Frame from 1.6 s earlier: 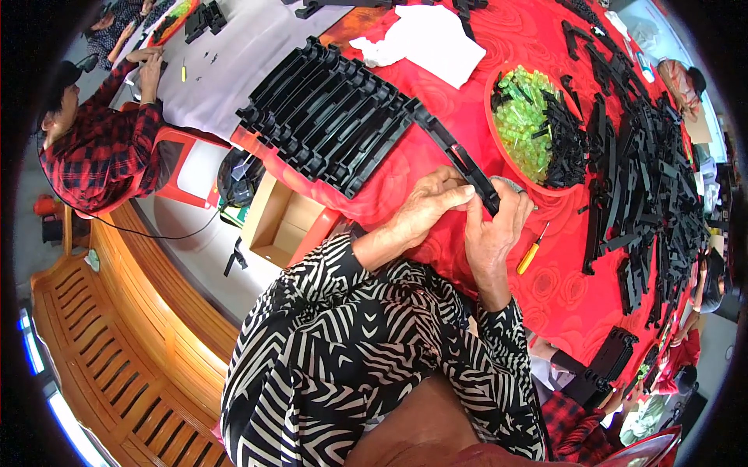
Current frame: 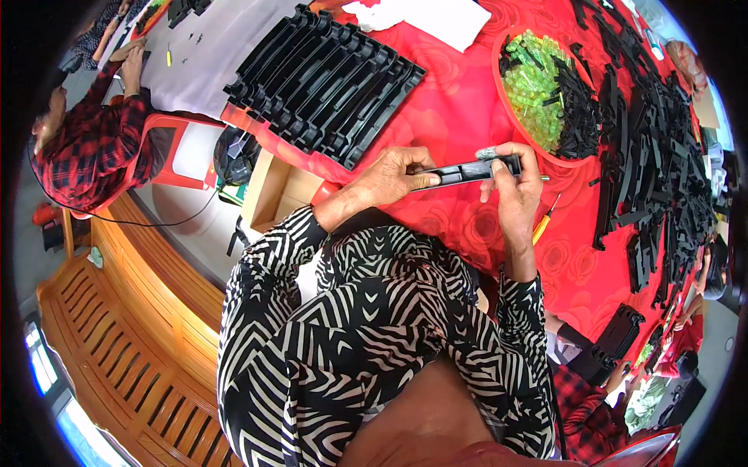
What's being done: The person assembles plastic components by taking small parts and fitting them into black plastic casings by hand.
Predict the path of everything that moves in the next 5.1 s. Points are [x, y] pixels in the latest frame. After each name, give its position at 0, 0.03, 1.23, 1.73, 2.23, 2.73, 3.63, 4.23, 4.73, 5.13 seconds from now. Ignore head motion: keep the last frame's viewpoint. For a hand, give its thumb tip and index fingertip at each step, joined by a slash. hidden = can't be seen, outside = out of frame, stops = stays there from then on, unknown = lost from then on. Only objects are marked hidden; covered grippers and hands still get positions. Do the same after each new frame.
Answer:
left hand: [440, 182]/[431, 182] [441, 182]/[431, 182] [468, 177]/[446, 186] [462, 182]/[447, 186] [466, 182]/[452, 185] [452, 181]/[455, 184] [434, 188]/[433, 184] [445, 187]/[438, 181] [451, 186]/[449, 183] [445, 184]/[442, 182]
right hand: [495, 160]/[499, 149] [495, 160]/[500, 150] [500, 159]/[505, 152] [500, 165]/[504, 154] [501, 163]/[505, 152] [501, 164]/[504, 156] [501, 163]/[505, 155] [499, 171]/[505, 161] [491, 177]/[500, 163] [487, 170]/[498, 159]

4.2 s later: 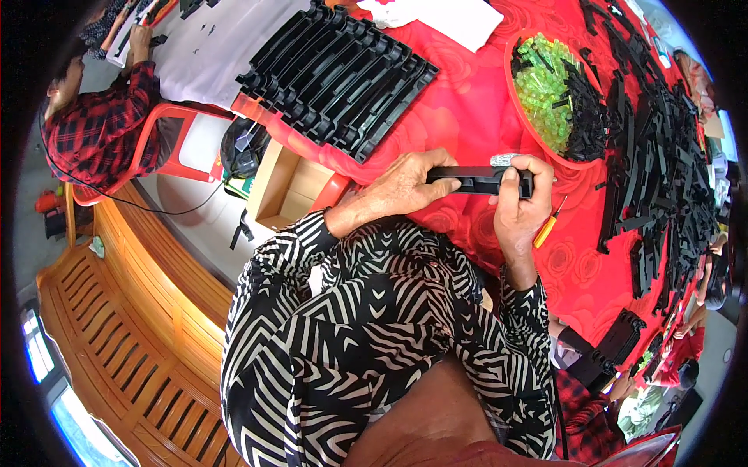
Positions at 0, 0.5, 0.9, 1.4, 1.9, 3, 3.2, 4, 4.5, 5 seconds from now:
long black plastic casing: [470, 180] [466, 180] [462, 176] [480, 178] [471, 169] [378, 107] [386, 105] [397, 111] stops
left hand: [455, 184]/[449, 178] [462, 183]/[460, 180] [455, 182]/[453, 179] [454, 184]/[459, 170] [444, 189]/[444, 156] [344, 121]/[324, 96] [352, 117]/[324, 90] [428, 173]/[428, 166] [424, 171]/[425, 165] [445, 176]/[446, 168]
right hand: [509, 170]/[516, 160] [501, 175]/[511, 161] [498, 168]/[509, 158] [528, 165]/[533, 157] [520, 154]/[525, 142] [471, 170]/[476, 162] [519, 184]/[522, 176] [600, 235]/[603, 235] [607, 229]/[608, 223] [601, 221]/[595, 190]

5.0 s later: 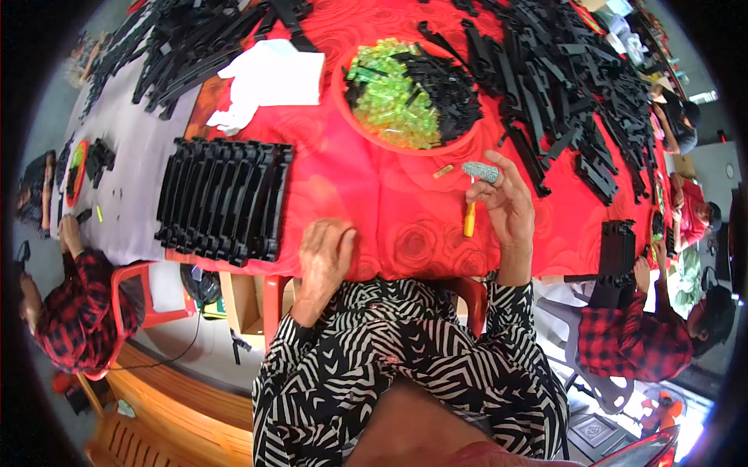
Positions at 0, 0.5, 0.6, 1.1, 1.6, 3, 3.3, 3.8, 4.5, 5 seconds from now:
long black plastic casing: [528, 160] [528, 160] [528, 160] [528, 160] [528, 160] [523, 145] [525, 150] [347, 199] [355, 198] [358, 198]
left hand: [347, 230]/[343, 224] [394, 224]/[389, 210] [389, 229]/[386, 211] [376, 234]/[370, 227] [387, 248]/[382, 239] [382, 240]/[378, 235] [383, 244]/[382, 237] [343, 229]/[338, 216] [339, 218]/[329, 199] [337, 222]/[325, 202]
right hand: [509, 179]/[489, 152] [437, 227]/[414, 174] [431, 233]/[410, 175] [389, 282]/[374, 199] [392, 314]/[371, 227] [527, 170]/[534, 167] [528, 176]/[533, 173] [386, 203]/[384, 192] [402, 115]/[398, 106] [395, 174]/[396, 165]

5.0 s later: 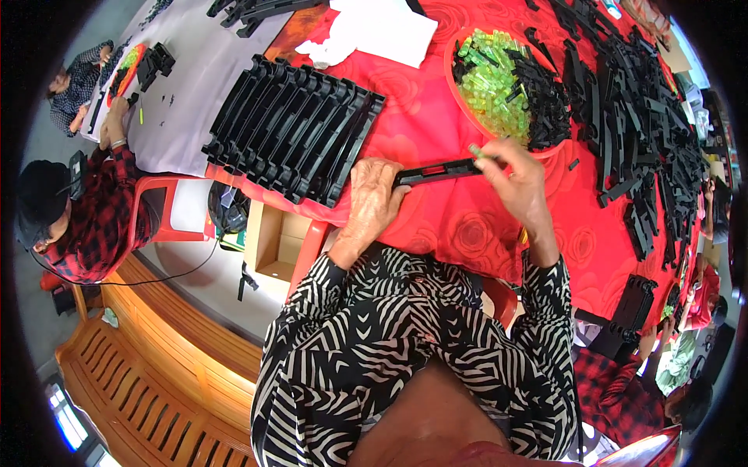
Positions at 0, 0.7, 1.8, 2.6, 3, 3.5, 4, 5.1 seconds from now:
long black plastic casing: [435, 172] [418, 182] [434, 179] [441, 188] [437, 190] [429, 192] [427, 196] [428, 189]
small green level vial: [476, 151] [428, 177] [433, 177] [437, 183] [433, 184] [427, 186] stops
left hand: [400, 188]/[396, 165] [399, 197]/[397, 175] [415, 205]/[400, 181] [429, 199]/[428, 194] [420, 201]/[422, 189] [410, 202]/[416, 191] [414, 205]/[416, 193] [407, 188]/[404, 181]
right hand: [479, 161]/[484, 152] [440, 181]/[446, 172] [442, 187]/[447, 172] [453, 186]/[455, 172] [449, 191]/[453, 175] [444, 193]/[445, 177] [445, 197]/[445, 182] [436, 203]/[433, 185]

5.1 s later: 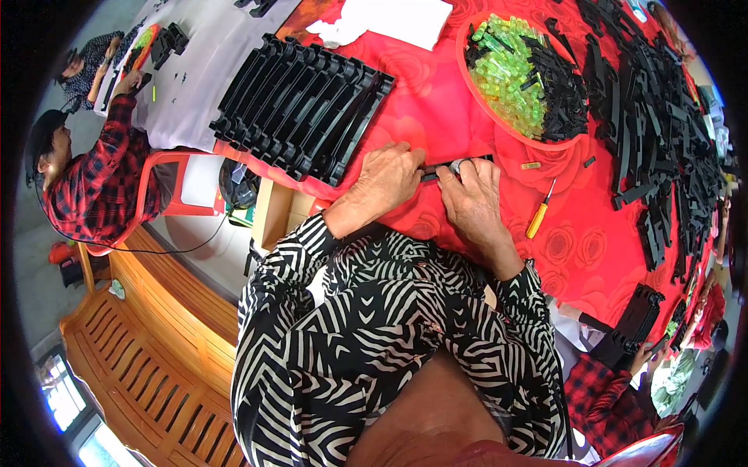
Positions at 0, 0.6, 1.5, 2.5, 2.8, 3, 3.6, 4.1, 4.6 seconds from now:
small black plastic strip: hidden hidden hidden hidden hidden hidden hidden [496, 39] [448, 210]
left hand: [417, 170]/[413, 164] [415, 172]/[413, 163] [411, 187]/[418, 176] [403, 183]/[416, 170] [418, 181]/[406, 159] [421, 185]/[409, 160] [423, 184]/[412, 164] [423, 181]/[412, 161] [442, 212]/[441, 201]
right hand: [444, 188]/[443, 169] [442, 183]/[441, 166] [440, 185]/[443, 173] [451, 187]/[454, 170] [536, 128]/[540, 120] [527, 91]/[529, 86] [500, 51]/[503, 43] [512, 47]/[511, 39] [451, 215]/[454, 208]

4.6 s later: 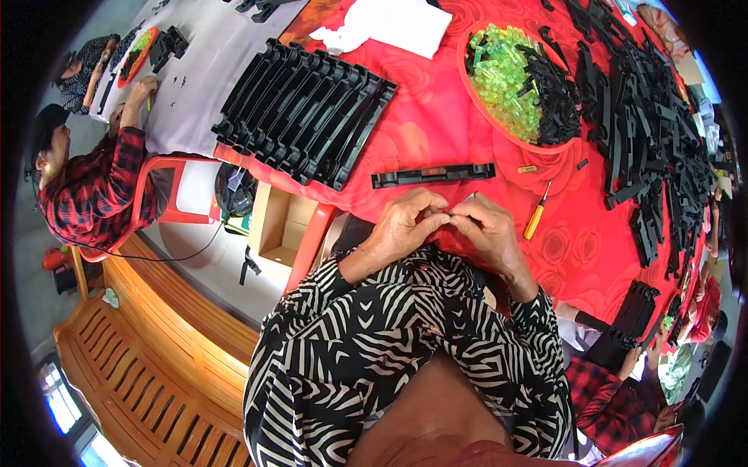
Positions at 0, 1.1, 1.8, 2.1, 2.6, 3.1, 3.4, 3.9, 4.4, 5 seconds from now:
long black plastic casing: [432, 175] [432, 175] [432, 175] [432, 175] [423, 178] [420, 179] [418, 177] [425, 185] [434, 186] [443, 188]
small black plastic strip: [449, 214] [447, 210] [447, 204] [446, 206] [438, 174] [436, 173] [434, 171] [434, 182] [437, 184] [450, 184]
left hand: [443, 216]/[443, 205] [438, 216]/[436, 217] [435, 213]/[430, 211] [436, 213]/[431, 208] [391, 190]/[389, 173] [394, 191]/[391, 175] [397, 182]/[389, 170] [408, 200]/[403, 180] [420, 191]/[417, 177] [427, 202]/[436, 183]
right hand: [452, 218]/[455, 211] [454, 213]/[457, 202] [456, 205]/[460, 200] [458, 203]/[463, 200] [454, 174]/[458, 171] [450, 168]/[459, 169] [447, 167]/[457, 168] [448, 178]/[457, 177] [451, 180]/[461, 180] [466, 174]/[475, 175]

